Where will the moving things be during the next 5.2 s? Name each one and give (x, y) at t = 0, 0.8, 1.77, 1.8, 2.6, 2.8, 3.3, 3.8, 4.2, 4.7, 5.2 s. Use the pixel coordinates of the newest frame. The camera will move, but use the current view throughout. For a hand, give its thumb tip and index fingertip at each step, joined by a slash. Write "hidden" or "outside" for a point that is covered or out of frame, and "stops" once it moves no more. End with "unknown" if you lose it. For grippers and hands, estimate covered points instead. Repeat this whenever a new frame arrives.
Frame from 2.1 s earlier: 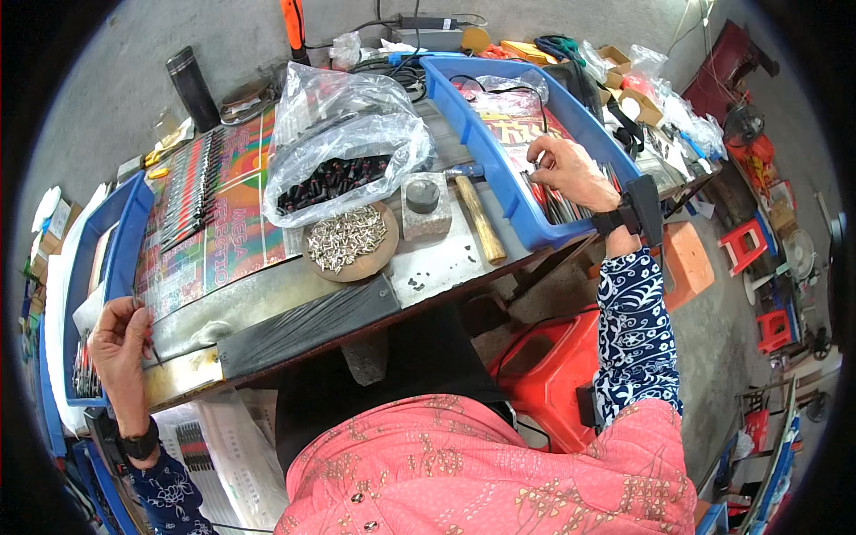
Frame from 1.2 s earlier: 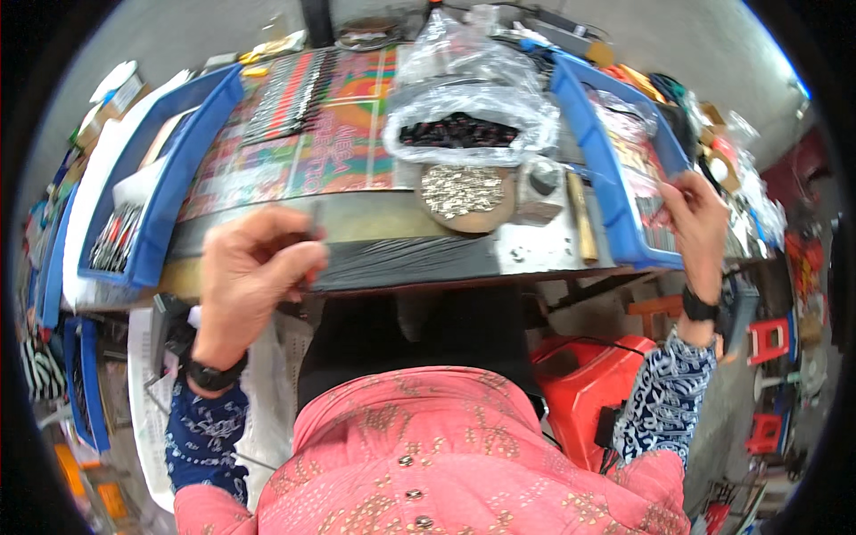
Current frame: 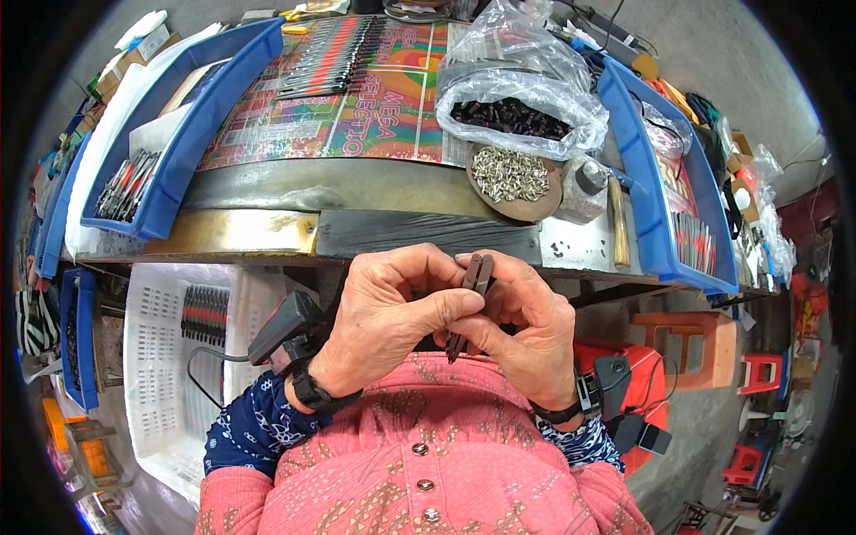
metal tweezer half with red grip: (463, 305) (463, 307) (472, 249) (474, 242) (473, 135) (471, 133) (448, 224) (452, 224) (441, 221) (411, 216) (403, 220)
metal tweezer half with red grip: (473, 305) (473, 307) (481, 251) (483, 244) (481, 138) (479, 136) (452, 227) (454, 225) (442, 222) (411, 217) (403, 221)
left hand: (473, 297)/(468, 293) (471, 295)/(466, 294) (477, 230)/(476, 238) (479, 218)/(479, 226) (485, 98)/(484, 101) (482, 96)/(484, 98) (471, 181)/(468, 184) (484, 233)/(482, 216) (461, 225)/(462, 202) (428, 222)/(424, 200) (419, 225)/(416, 203)
right hand: (454, 322)/(465, 251) (455, 320)/(465, 256) (458, 265)/(466, 194) (461, 252)/(469, 180) (458, 134)/(460, 79) (458, 130)/(461, 75) (483, 171)/(470, 136) (491, 202)/(491, 191) (475, 202)/(478, 190) (497, 112)/(511, 112) (504, 117)/(519, 118)

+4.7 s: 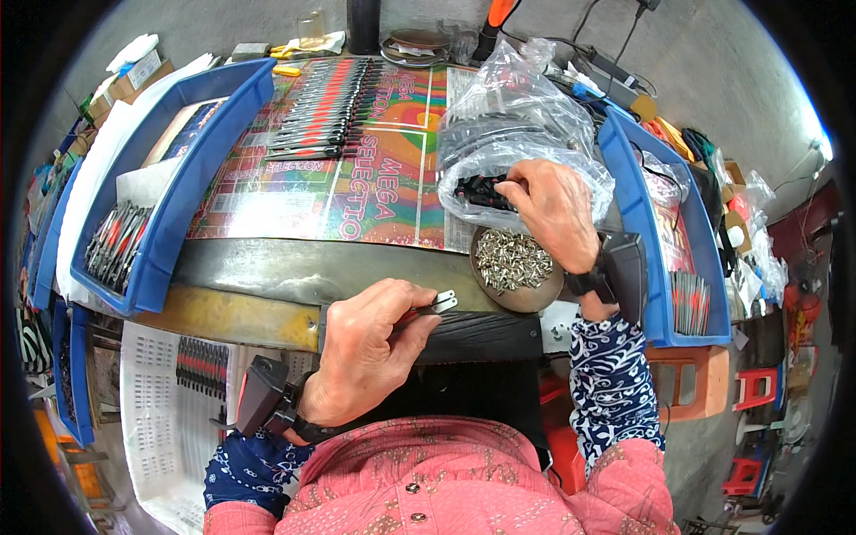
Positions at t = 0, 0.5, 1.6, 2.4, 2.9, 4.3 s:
metal tweezer half with red grip: (415, 314) (406, 318) (443, 380) (446, 388) (441, 396) (433, 413)
metal tweezer half with red grip: (415, 316) (406, 319) (443, 381) (446, 389) (441, 397) (433, 414)
black plastic end cap with red ring: hidden hidden (501, 356) (475, 380) (468, 390) (457, 409)
left hand: (432, 320)/(428, 299) (422, 322)/(420, 301) (454, 388)/(456, 369) (455, 395)/(460, 377) (446, 405)/(449, 388) (443, 420)/(444, 403)
right hand: (501, 184)/(515, 181) (507, 186)/(522, 185) (499, 359)/(496, 338) (481, 377)/(472, 366) (466, 399)/(465, 375) (460, 416)/(461, 397)

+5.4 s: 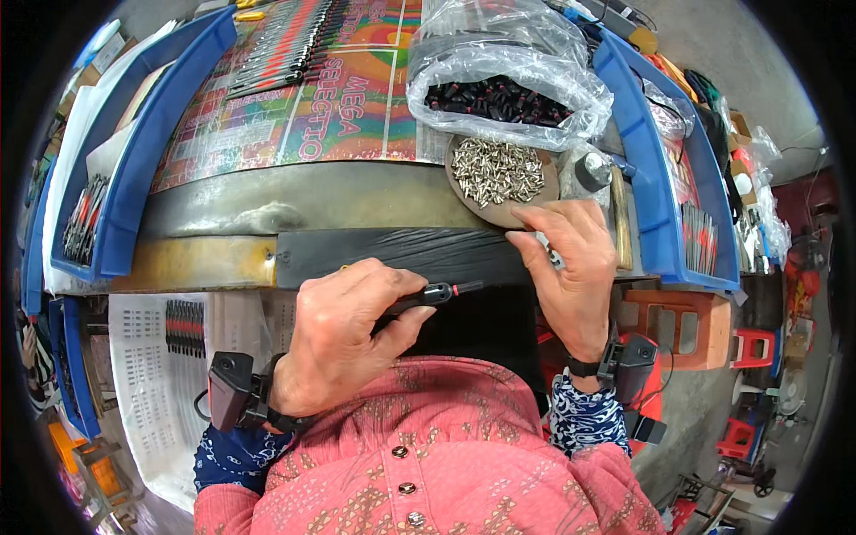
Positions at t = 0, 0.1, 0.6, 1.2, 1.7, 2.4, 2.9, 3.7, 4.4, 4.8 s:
metal tweezer half with red grip: (404, 302) (397, 295) (394, 295) (396, 308) (409, 321) hidden hidden hidden hidden hidden
metal tweezer half with red grip: (404, 304) (397, 297) (394, 296) (396, 309) (409, 323) hidden hidden hidden hidden hidden
black plastic end cap with red ring: (439, 293) (431, 285) (427, 285) (429, 297) (442, 311) (435, 316) (432, 313) (446, 314) (442, 314) (446, 307)
small silver rivet: hidden hidden hidden (507, 220) (457, 305) hidden hidden hidden hidden hidden
left hand: (418, 304)/(420, 284) (412, 304)/(408, 279) (407, 296)/(408, 277) (409, 317)/(403, 291) (423, 330)/(418, 308) (416, 332)/(420, 309) (418, 329)/(417, 316) (425, 330)/(430, 305) (422, 327)/(427, 304) (421, 318)/(430, 304)
right hand: (516, 238)/(524, 209) (508, 231)/(514, 195) (502, 234)/(507, 210) (517, 226)/(520, 218) (459, 303)/(470, 290) (450, 316)/(456, 300) (445, 329)/(444, 299) (453, 308)/(449, 302) (454, 299)/(446, 303) (448, 294)/(451, 294)

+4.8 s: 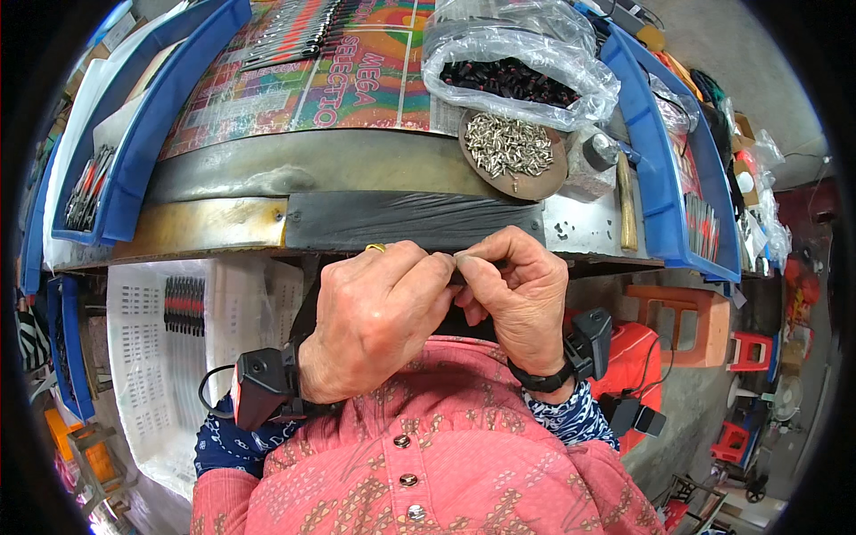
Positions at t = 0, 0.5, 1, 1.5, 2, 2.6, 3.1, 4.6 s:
metal tweezer half with red grip: hidden hidden (417, 243) (417, 255) (422, 276) hidden hidden hidden
metal tweezer half with red grip: hidden hidden (416, 244) (417, 256) (422, 277) hidden hidden hidden
black plastic end cap with red ring: (456, 273) (470, 246) (442, 235) (448, 245) (456, 263) (452, 269) (458, 262) (446, 277)
small silver rivet: hidden hidden hidden (514, 197) (470, 264) hidden hidden hidden
left hand: (431, 285)/(441, 268) (444, 264)/(446, 240) (422, 256)/(420, 231) (427, 268)/(417, 246) (436, 285)/(427, 263) (424, 287)/(431, 261) (429, 279)/(431, 255) (430, 289)/(434, 273)
right hand: (459, 259)/(461, 261) (503, 228)/(506, 222) (513, 202)/(522, 186) (524, 198)/(529, 192) (472, 266)/(485, 253) (469, 271)/(477, 264) (462, 270)/(480, 243) (460, 268)/(457, 268)

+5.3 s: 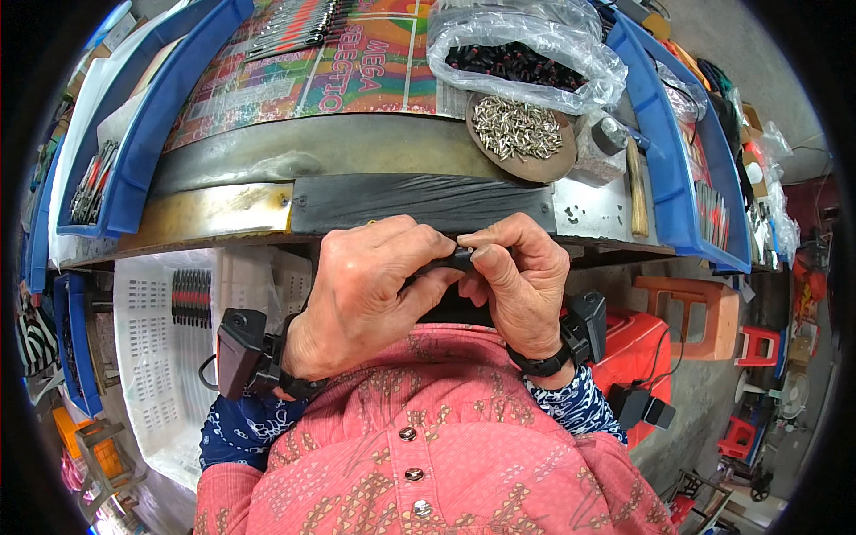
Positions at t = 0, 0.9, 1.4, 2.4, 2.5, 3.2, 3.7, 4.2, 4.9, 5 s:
black plastic end cap with red ring: (460, 257) (457, 250) (457, 257) (454, 252) (455, 252) (453, 251) (457, 255) (463, 259) (459, 238) (428, 202)
left hand: (440, 272)/(439, 255) (435, 260)/(444, 242) (439, 273)/(434, 255) (433, 264)/(441, 245) (431, 264)/(438, 244) (443, 261)/(437, 255) (442, 268)/(442, 258) (436, 275)/(444, 251) (431, 253)/(437, 229) (407, 224)/(405, 192)
right hand: (476, 249)/(466, 244) (465, 234)/(462, 236) (474, 246)/(459, 245) (464, 238)/(463, 244) (468, 236)/(461, 242) (464, 238)/(463, 239) (468, 242)/(463, 246) (481, 245)/(466, 247) (475, 235)/(472, 213) (500, 225)/(498, 199)

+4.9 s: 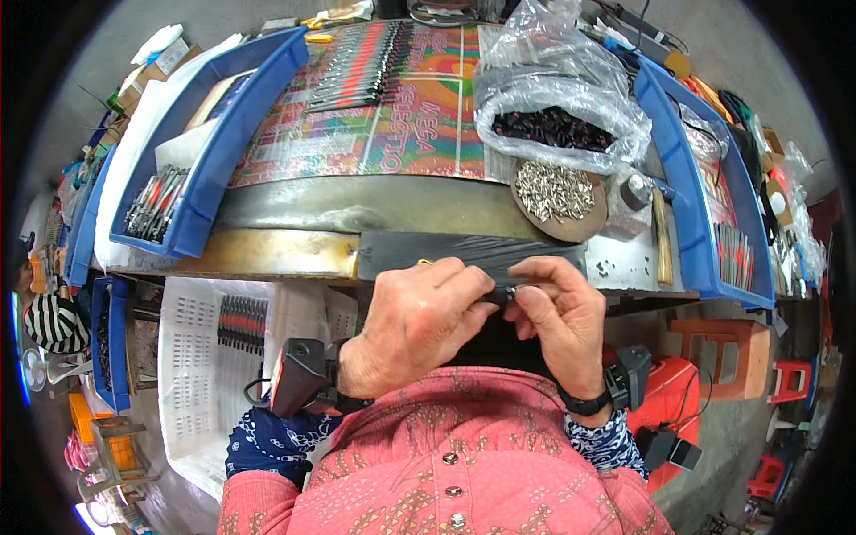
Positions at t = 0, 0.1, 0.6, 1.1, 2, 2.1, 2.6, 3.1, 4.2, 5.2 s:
metal tweezer half with red grip: hidden hidden (320, 118) (349, 113) (340, 109) stops
metal tweezer half with red grip: hidden hidden (320, 119) (349, 114) (340, 111) stops
black plastic end cap with red ring: (503, 292) (478, 261) (343, 111) (371, 108) stops
left hand: (478, 303)/(484, 283) (458, 277)/(458, 250) (324, 124)/(328, 105) (346, 119)/(353, 103) (306, 147)/(310, 135) (267, 148)/(270, 139) (190, 182)/(189, 178) (193, 175)/(189, 180) (187, 171)/(182, 174) (175, 176)/(169, 175)
right hand: (516, 289)/(515, 269) (538, 280)/(537, 257) (537, 265)/(537, 262) (528, 275)/(535, 267) (543, 265)/(543, 262) (544, 262)/(544, 262) (547, 256)/(548, 258) (555, 267)/(552, 268) (720, 219)/(720, 224) (710, 233)/(716, 217)

